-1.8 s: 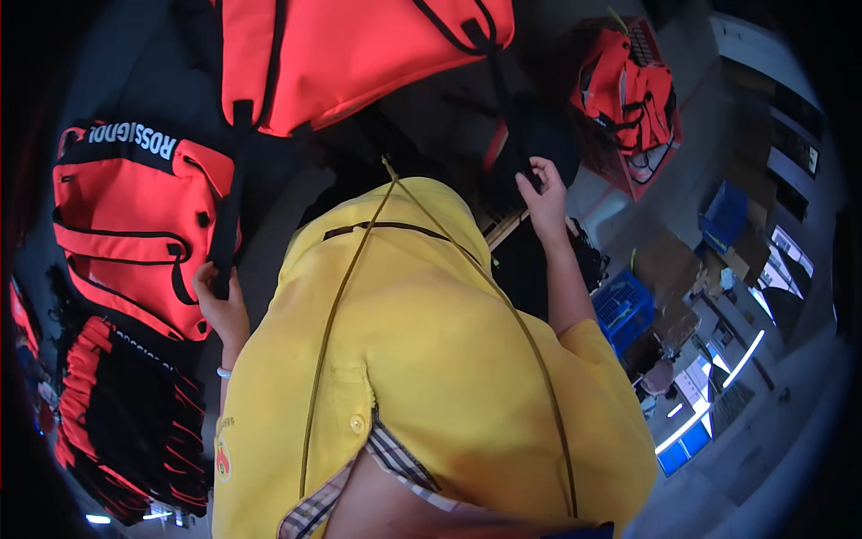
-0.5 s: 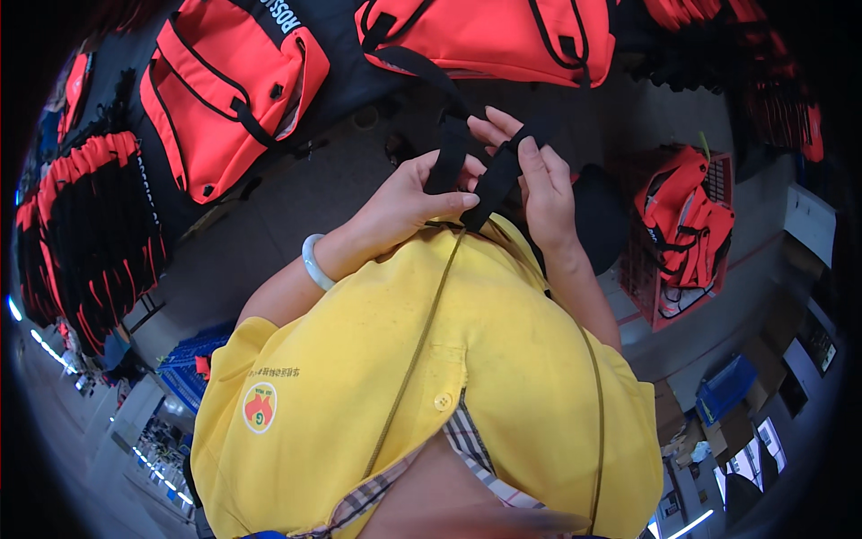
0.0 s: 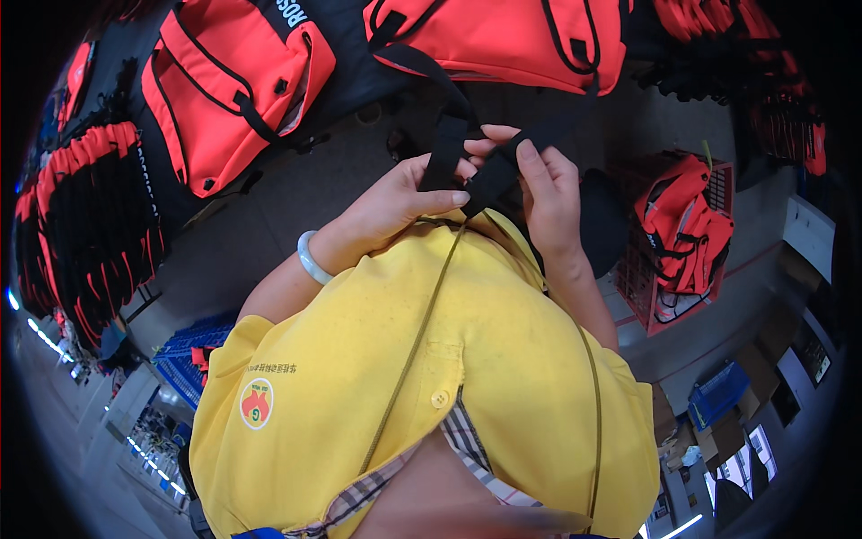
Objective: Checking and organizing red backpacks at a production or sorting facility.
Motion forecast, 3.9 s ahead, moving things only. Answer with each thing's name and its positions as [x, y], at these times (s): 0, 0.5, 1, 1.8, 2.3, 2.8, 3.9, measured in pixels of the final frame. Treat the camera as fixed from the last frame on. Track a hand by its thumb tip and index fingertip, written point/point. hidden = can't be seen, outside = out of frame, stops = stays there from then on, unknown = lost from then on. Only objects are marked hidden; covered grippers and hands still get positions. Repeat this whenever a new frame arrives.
red Rossignol backpack: [498, 27] [497, 27] [492, 14] [489, 12] [483, 11] outside outside
small black thread snips: hidden hidden hidden [499, 180] [480, 160] [486, 125] hidden
left hand: [467, 198]/[474, 180] [454, 195]/[464, 177] [454, 192]/[458, 173] [445, 188]/[455, 163] [406, 146]/[446, 130] [376, 156]/[381, 135] outside
right hand: [529, 140]/[488, 134] [472, 162]/[472, 161] [494, 185]/[481, 172] [497, 188]/[505, 178] [471, 170]/[481, 160] [483, 134]/[492, 129] [606, 42]/[623, 35]

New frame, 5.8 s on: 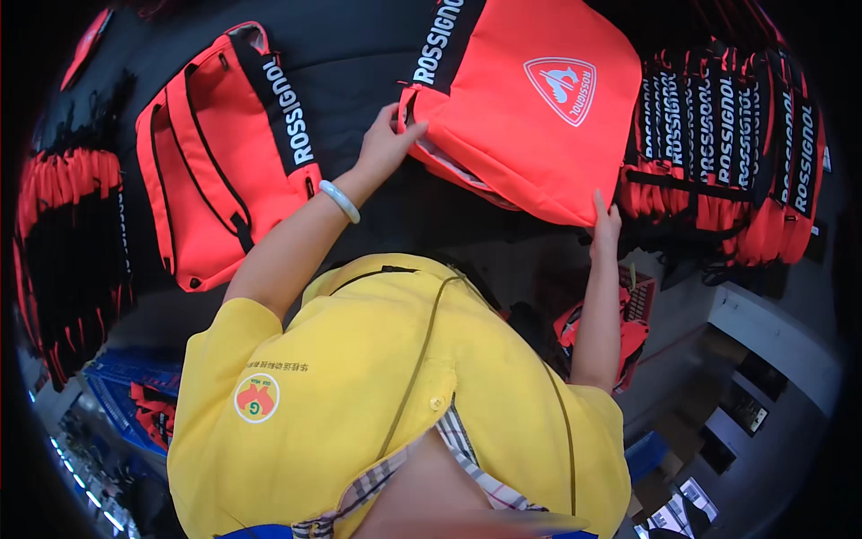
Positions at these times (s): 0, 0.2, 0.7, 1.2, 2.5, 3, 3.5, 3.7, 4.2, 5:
red Rossignol backpack: [528, 105] [541, 97] [488, 76] stops
red Rossignol backpack: [226, 159] [226, 159] [226, 159] [252, 127] [222, 156] [212, 173] [208, 170] [209, 176] [201, 168] [180, 130]
left hand: [417, 125]/[396, 108] [449, 156]/[435, 135] [214, 244]/[211, 237] [204, 252]/[177, 234] [131, 258]/[149, 237] [131, 263]/[142, 247] [132, 261]/[140, 249] [136, 267]/[144, 256] [119, 265]/[125, 250] [100, 261]/[101, 249]
right hand: [604, 192]/[600, 195] [627, 183]/[624, 184] [525, 169]/[545, 152] [330, 114]/[335, 99] [259, 194]/[258, 202] [234, 177]/[218, 184] [201, 199]/[188, 202] [197, 201]/[181, 207] [210, 173]/[181, 171] [152, 77]/[168, 77]

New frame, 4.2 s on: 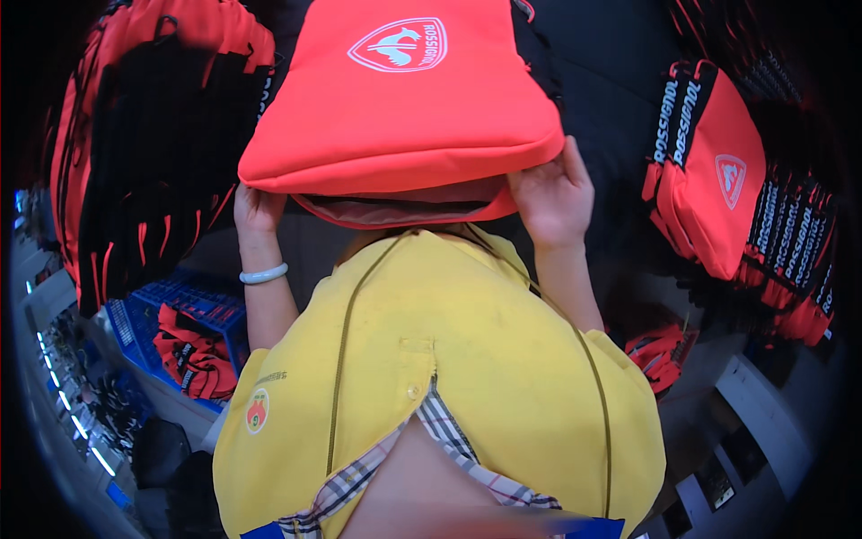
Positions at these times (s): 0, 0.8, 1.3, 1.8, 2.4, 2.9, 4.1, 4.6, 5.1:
red Rossignol backpack: [407, 97] [453, 54] [478, 41] outside outside outside outside outside [336, 10]
left hand: [248, 167]/[260, 151] [348, 146]/[348, 127] [334, 58]/[358, 38] [343, 8]/outside [389, 12]/[399, 2] [199, 32]/[220, 5] [156, 80]/[171, 57] [157, 83]/[167, 68] [160, 84]/[170, 68]
right hand: [575, 140]/[543, 114] [692, 72]/[659, 59] [653, 96]/[644, 100] [678, 16]/[689, 6] outside [709, 43]/[697, 26] outside outside outside

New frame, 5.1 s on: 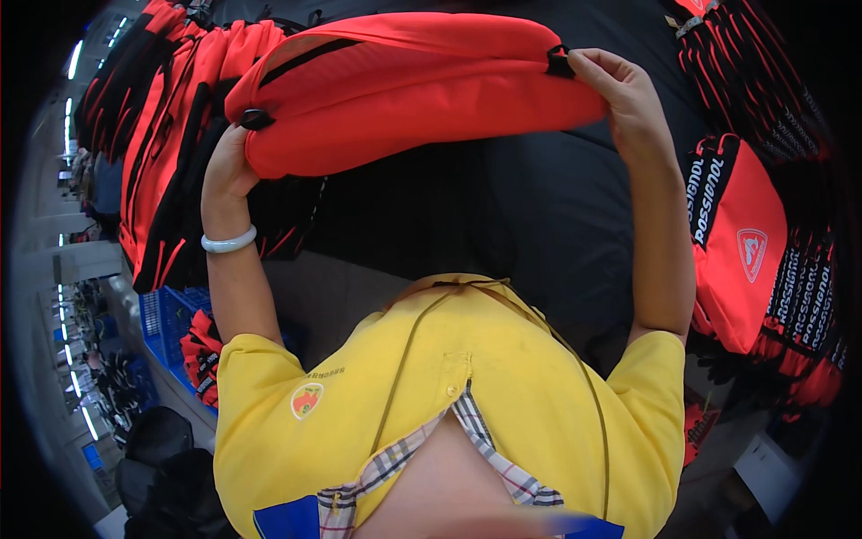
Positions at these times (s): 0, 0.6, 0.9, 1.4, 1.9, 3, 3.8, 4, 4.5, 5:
red Rossignol backpack: [411, 92] [400, 98] [405, 107] [409, 103] [434, 194] [441, 203] [452, 186] [431, 187] [419, 202] [421, 198]
left hand: [257, 117]/[267, 105] [278, 112]/[296, 103] [289, 117]/[303, 105] [288, 113]/[306, 106] [337, 245]/[329, 226] [347, 267]/[331, 262] [422, 192]/[411, 199] [402, 226]/[392, 232] [408, 176]/[415, 156] [479, 166]/[487, 128]
right hand: [574, 56]/[561, 57] [594, 60]/[575, 66] [611, 77]/[591, 80] [627, 73]/[606, 72] [541, 257]/[543, 254] [537, 245]/[542, 249] [532, 226]/[531, 224] [425, 232]/[422, 230] [427, 266]/[419, 257] [473, 189]/[475, 193]

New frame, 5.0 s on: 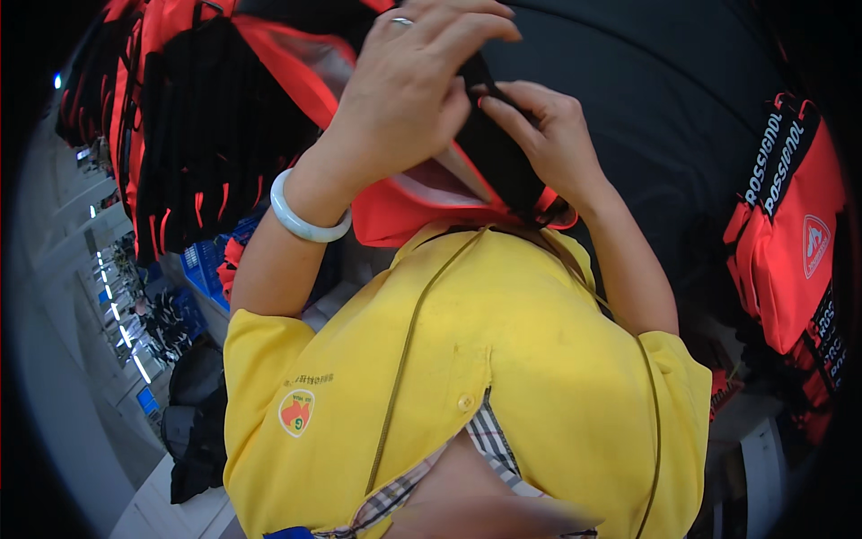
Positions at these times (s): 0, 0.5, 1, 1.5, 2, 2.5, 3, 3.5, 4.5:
red Rossignol backpack: [411, 121] [431, 141] [429, 118] [375, 144] [387, 150] [382, 153] [375, 149] [388, 143] [490, 105]
left hand: [488, 75]/[498, 21] [409, 111]/[463, 88] [393, 96]/[419, 48] [345, 127]/[325, 157] [356, 182]/[372, 164] [359, 210]/[372, 185] [329, 142]/[347, 185] [291, 143]/[318, 124] [324, 110]/[345, 85]
right hand: [489, 104]/[493, 107] [529, 92]/[454, 113] [496, 110]/[481, 125] [493, 222]/[487, 205] [534, 224]/[530, 215] [528, 236]/[521, 224] [531, 177]/[533, 158] [610, 150]/[588, 168] [662, 224]/[655, 205]

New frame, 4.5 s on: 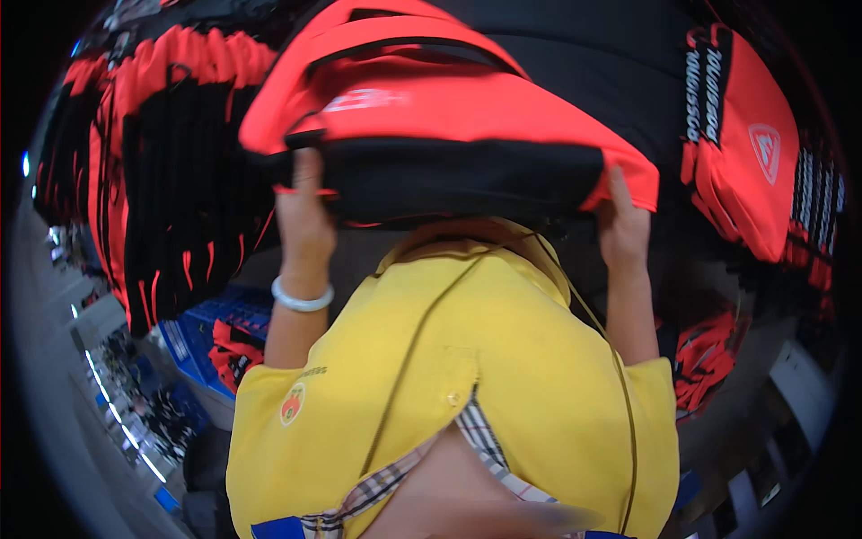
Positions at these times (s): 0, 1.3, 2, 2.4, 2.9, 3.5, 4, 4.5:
red Rossignol backpack: [438, 119] [446, 115] [445, 117] [440, 111] [455, 94] [537, 84] [574, 69] [471, 60]
left hand: [299, 152]/[312, 132] [405, 149]/[431, 137] [402, 151]/[430, 151] [404, 167]/[410, 145] [533, 133]/[529, 111] outside outside unknown
right hand: [613, 176]/[603, 164] [500, 24]/[456, 71] [502, 148]/[478, 130] [679, 101]/[650, 133] [551, 75]/outside [618, 4]/outside unknown

